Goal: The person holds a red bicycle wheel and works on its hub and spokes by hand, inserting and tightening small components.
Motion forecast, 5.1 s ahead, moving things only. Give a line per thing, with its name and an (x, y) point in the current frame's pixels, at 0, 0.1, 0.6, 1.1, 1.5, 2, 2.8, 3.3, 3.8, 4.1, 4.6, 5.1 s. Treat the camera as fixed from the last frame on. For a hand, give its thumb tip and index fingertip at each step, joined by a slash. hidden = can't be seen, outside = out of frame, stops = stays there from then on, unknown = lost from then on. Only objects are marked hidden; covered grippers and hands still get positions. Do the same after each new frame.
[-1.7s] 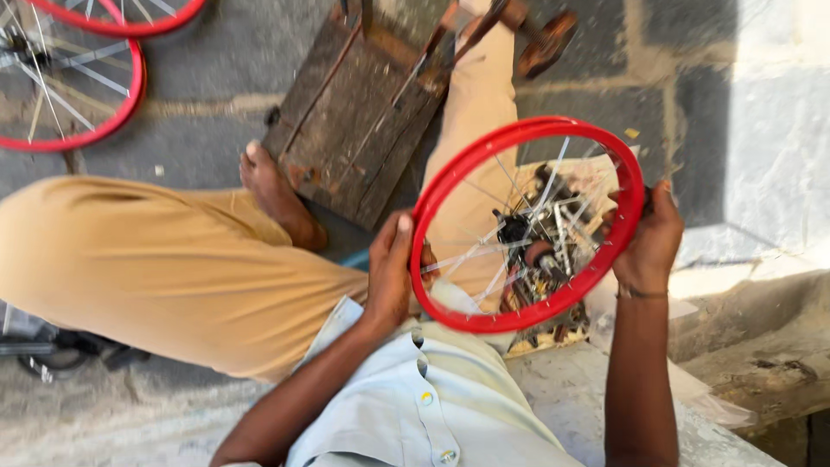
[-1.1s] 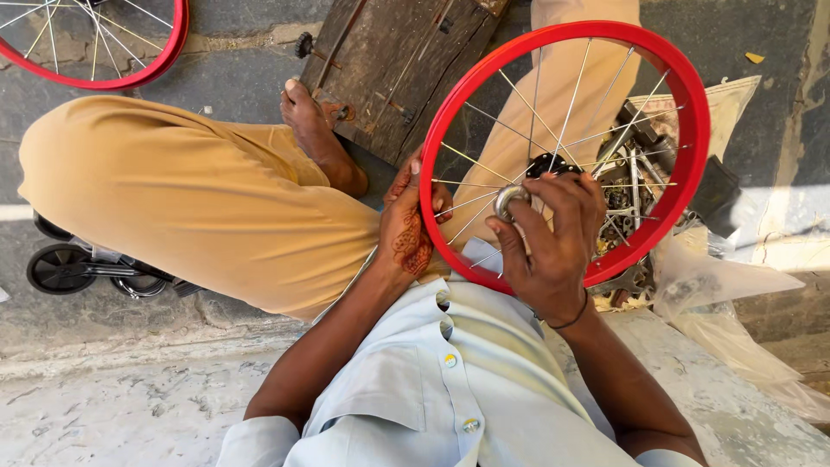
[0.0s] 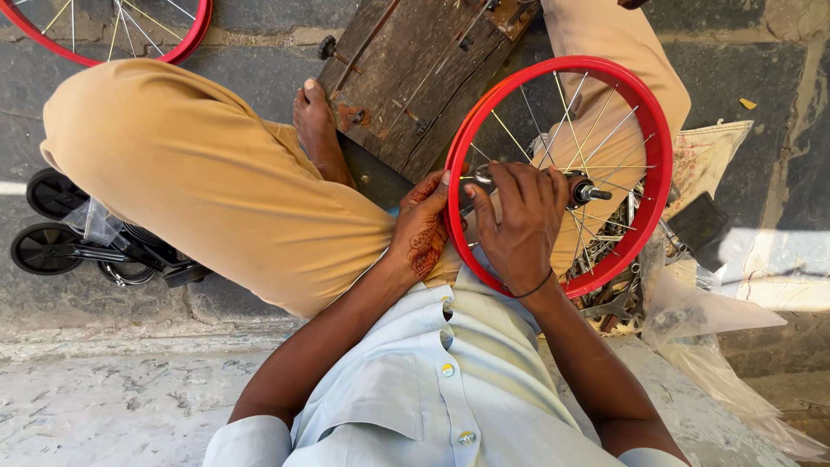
round metal spoke wrench: (484, 178) (475, 180) (472, 179) (473, 183) (482, 180) (487, 180) (482, 171) (482, 183) (502, 141) (485, 187) (476, 184) (474, 176)
left hand: (447, 175)/(461, 172) (442, 174)/(456, 171) (449, 179)/(466, 173) (456, 180)/(464, 173) (462, 172)/(469, 176) (458, 174)/(467, 173) (455, 171)/(464, 172) (457, 175)/(465, 174) (452, 179)/(454, 149) (451, 186)/(457, 159) (448, 183)/(461, 182) (450, 171)/(460, 171)
right hand: (479, 185)/(500, 163) (475, 188)/(488, 160) (482, 193)/(480, 162) (475, 196)/(478, 185) (481, 187)/(494, 174) (499, 189)/(501, 151) (486, 199)/(489, 165) (478, 200)/(481, 170) (491, 166)/(501, 153) (479, 205)/(488, 174) (477, 198)/(479, 186) (480, 189)/(478, 174)

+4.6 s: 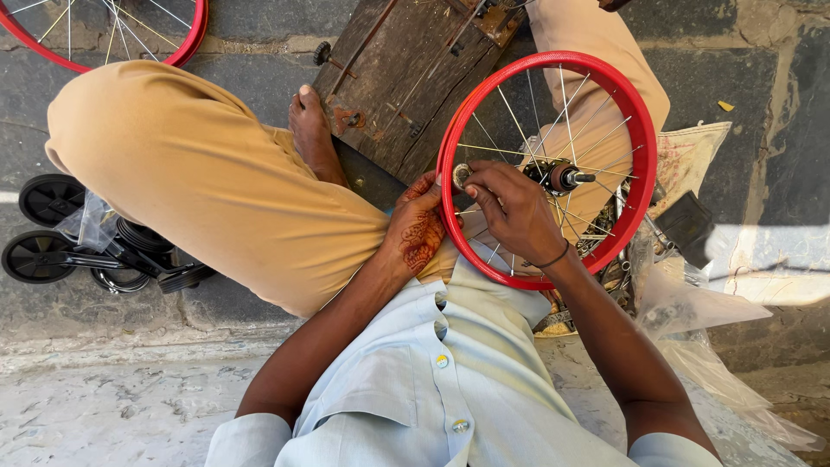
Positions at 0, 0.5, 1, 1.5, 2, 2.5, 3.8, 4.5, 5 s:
round metal spoke wrench: (463, 176) (461, 170) (463, 163) (470, 168) (474, 166) (481, 161) (489, 153) (467, 192) (470, 190)
left hand: (436, 180)/(449, 179) (438, 168)/(448, 168) (445, 158)/(451, 164) (451, 159)/(460, 165) (447, 164)/(457, 163) (451, 165)/(465, 164) (447, 186)/(452, 162) (443, 183)/(460, 189) (446, 183)/(462, 182)
right hand: (464, 190)/(466, 178) (467, 182)/(465, 168) (463, 177)/(477, 160) (472, 172)/(488, 159) (473, 174)/(487, 147) (477, 170)/(493, 148) (485, 162)/(492, 154) (476, 200)/(476, 184) (474, 200)/(485, 165)

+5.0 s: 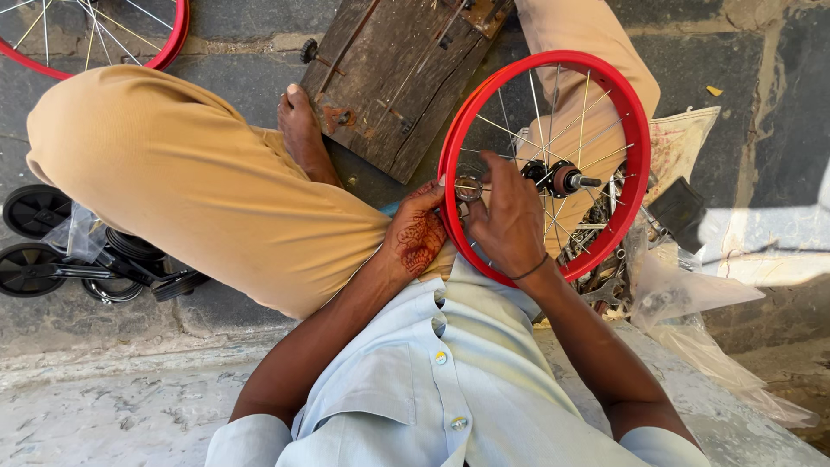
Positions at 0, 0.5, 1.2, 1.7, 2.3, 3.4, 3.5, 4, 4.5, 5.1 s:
left hand: (444, 181)/(460, 180) (438, 186)/(452, 187) (440, 183)/(451, 186) (444, 183)/(458, 177) (440, 172)/(442, 171) (447, 179)/(460, 186) (441, 175)/(457, 180) (437, 176)/(450, 180) (437, 179)/(450, 180) (435, 175)/(445, 173)
right hand: (473, 198)/(482, 162) (467, 214)/(468, 185) (466, 203)/(466, 188) (465, 195)/(478, 172) (468, 171)/(479, 168) (473, 184)/(475, 159) (474, 187)/(471, 171) (462, 190)/(475, 171) (470, 186)/(482, 165) (475, 182)/(477, 166)

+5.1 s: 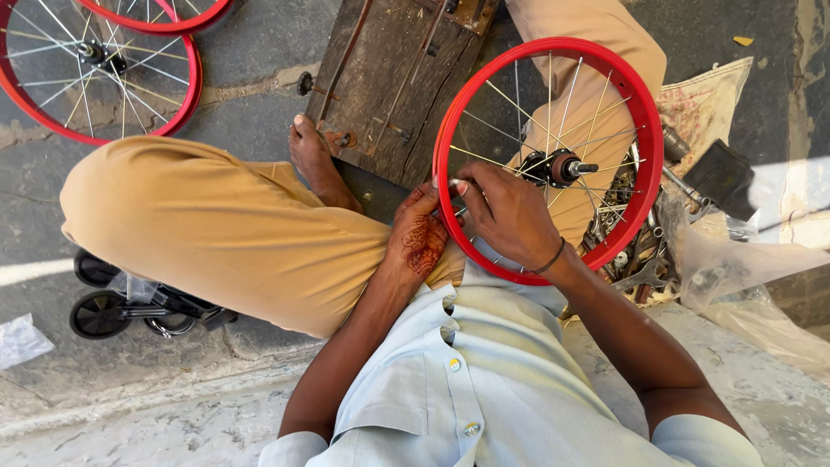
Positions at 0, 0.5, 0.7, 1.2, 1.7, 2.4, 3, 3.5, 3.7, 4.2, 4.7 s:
round metal spoke wrench: (458, 184) (457, 179) (461, 179) (456, 177) (455, 179) (457, 181) (462, 181) (463, 155) (468, 170) (461, 184) (461, 173)
left hand: (434, 181)/(445, 178) (429, 186)/(444, 175) (429, 185)/(443, 175) (426, 188)/(439, 178) (426, 189)/(437, 178) (428, 186)/(442, 173) (438, 208)/(443, 185) (444, 192)/(451, 171) (436, 183)/(443, 167) (444, 176)/(464, 182) (436, 180)/(450, 173)
right hand: (464, 184)/(464, 167) (460, 200)/(460, 170) (455, 204)/(454, 166) (457, 199)/(463, 165) (454, 200)/(459, 170) (456, 199)/(457, 172) (456, 189)/(461, 173) (464, 156)/(473, 158) (465, 183)/(476, 169) (463, 193)/(465, 166) (463, 196)/(463, 170)

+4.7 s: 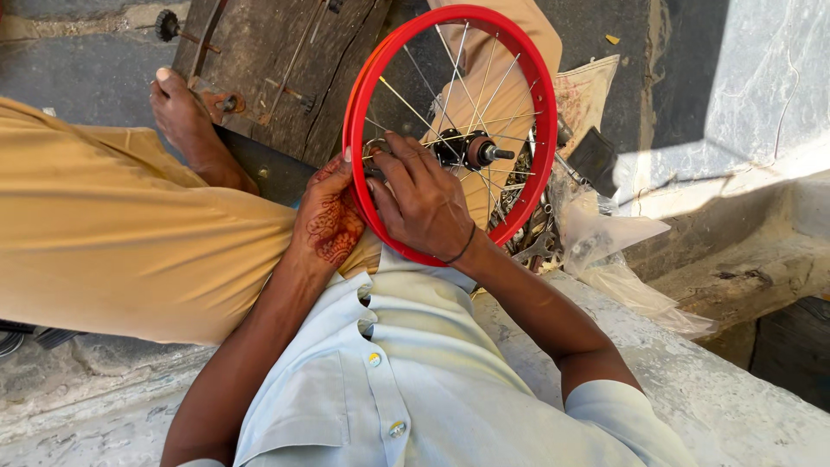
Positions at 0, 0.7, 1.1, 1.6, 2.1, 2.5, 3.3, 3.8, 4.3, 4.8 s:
left hand: (347, 160)/(361, 153) (349, 169)/(359, 155) (352, 165)/(361, 149) (343, 165)/(353, 147) (339, 160)/(349, 141) (341, 159)/(351, 138) (338, 154)/(350, 142) (346, 155)/(359, 151) stops
right hand: (378, 179)/(379, 150) (539, 137)/(530, 147) (536, 133)/(533, 143) (562, 127)/(537, 128) (552, 137)/(533, 131) (546, 140)/(530, 135) (640, 68)/(637, 76) (373, 170)/(362, 136) (382, 165)/(376, 148) (371, 166)/(372, 149)

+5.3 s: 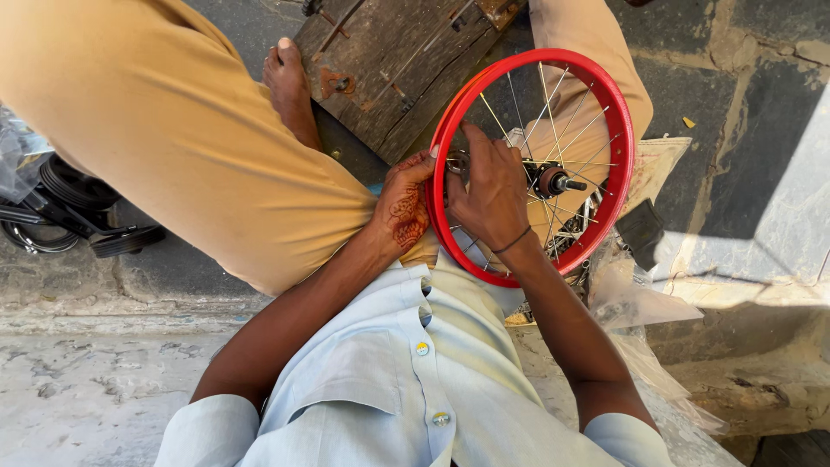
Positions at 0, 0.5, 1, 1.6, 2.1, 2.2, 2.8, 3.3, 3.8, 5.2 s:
red spoked bicycle wheel: (530, 167) (534, 168) (530, 166) (536, 162) (538, 151) (539, 155) (539, 163) (538, 164) (534, 169) (532, 173)
round metal spoke wrench: (456, 162) (460, 161) (454, 157) (465, 154) (488, 148) (469, 165) (461, 161) (460, 160) (453, 166) (455, 166)
left hand: (436, 147)/(448, 152) (438, 147)/(448, 153) (434, 150)/(443, 148) (424, 154)/(430, 152) (425, 164)/(436, 147) (428, 167)/(438, 147) (428, 162)/(441, 163) stops
right hand: (462, 172)/(469, 130) (463, 175)/(465, 131) (460, 170)/(462, 145) (464, 166)/(465, 142) (483, 165)/(498, 149) (463, 177)/(475, 157) (458, 171)/(466, 152) (451, 171)/(466, 147) (449, 178)/(461, 142) (454, 175)/(460, 150)

